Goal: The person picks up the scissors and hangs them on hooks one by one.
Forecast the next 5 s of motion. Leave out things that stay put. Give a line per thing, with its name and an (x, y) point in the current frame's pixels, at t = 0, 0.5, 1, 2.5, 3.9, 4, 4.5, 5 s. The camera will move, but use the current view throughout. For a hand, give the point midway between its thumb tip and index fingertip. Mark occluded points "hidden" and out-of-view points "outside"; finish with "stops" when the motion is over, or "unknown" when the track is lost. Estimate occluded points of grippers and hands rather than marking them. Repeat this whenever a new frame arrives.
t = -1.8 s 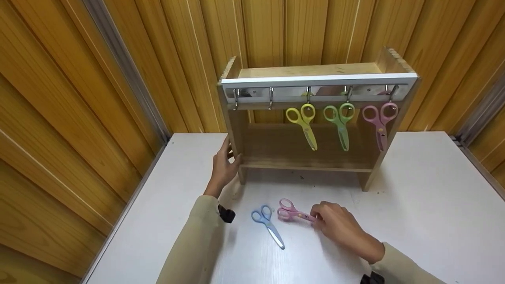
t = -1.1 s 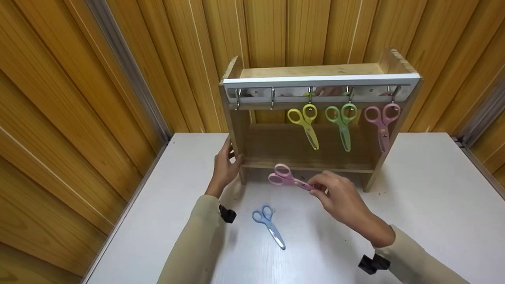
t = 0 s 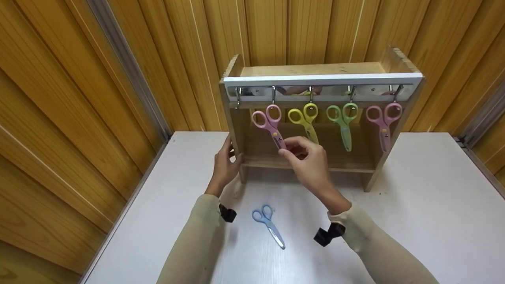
right hand: (285, 150) (279, 146) (280, 146) (281, 143) (282, 143) (281, 142) (282, 147) (276, 172)

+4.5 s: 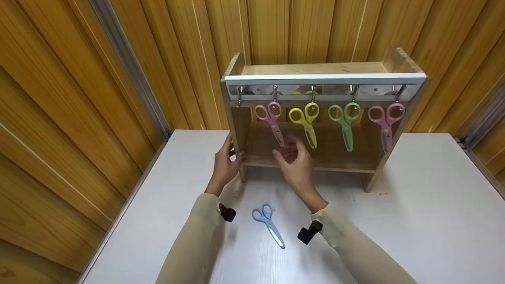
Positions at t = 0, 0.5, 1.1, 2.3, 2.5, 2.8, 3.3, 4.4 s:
right hand: (283, 146) (276, 172) (270, 208) (282, 231) stops

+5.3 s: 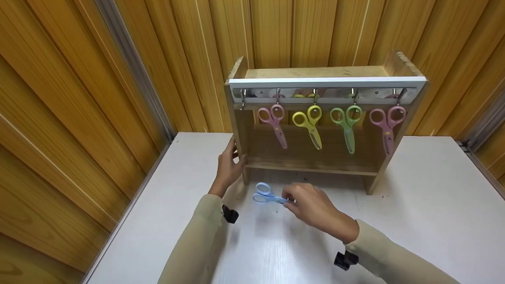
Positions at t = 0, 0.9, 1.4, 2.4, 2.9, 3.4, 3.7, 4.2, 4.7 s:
blue scissors: (271, 197) (255, 159) (245, 139) (240, 126) stops
right hand: (288, 207) (272, 171) (259, 154) (247, 139) (248, 139) (250, 140) stops

